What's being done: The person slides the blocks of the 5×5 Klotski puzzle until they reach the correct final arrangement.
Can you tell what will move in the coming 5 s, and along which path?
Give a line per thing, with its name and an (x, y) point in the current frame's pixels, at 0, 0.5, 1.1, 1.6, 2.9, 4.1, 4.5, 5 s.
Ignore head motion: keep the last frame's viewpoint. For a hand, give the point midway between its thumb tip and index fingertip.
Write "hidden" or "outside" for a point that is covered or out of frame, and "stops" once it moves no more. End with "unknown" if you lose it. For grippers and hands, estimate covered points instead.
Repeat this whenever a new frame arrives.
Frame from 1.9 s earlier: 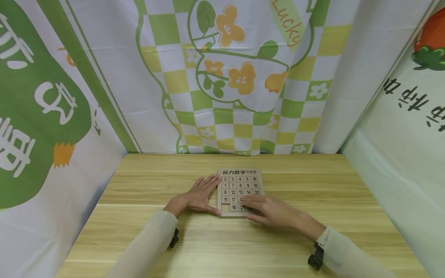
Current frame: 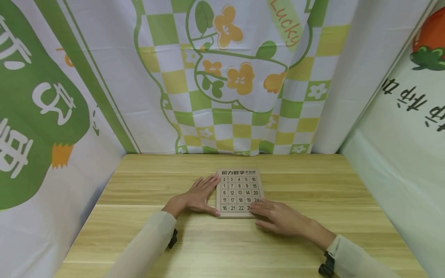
right hand: (255, 215) (255, 203) (255, 190) (255, 188) (253, 192) (231, 190) (229, 189) (235, 188)

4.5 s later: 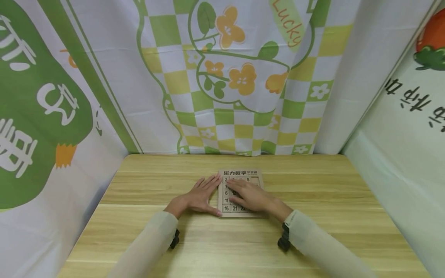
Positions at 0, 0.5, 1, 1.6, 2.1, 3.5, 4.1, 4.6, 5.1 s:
right hand: (231, 189) (237, 188) (239, 188) (238, 194) (237, 205) (232, 211) (232, 209) (240, 210) (257, 212)

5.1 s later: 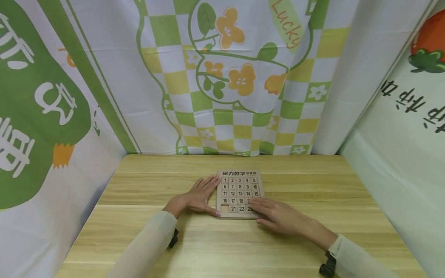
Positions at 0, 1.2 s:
right hand: (256, 212) (265, 217)

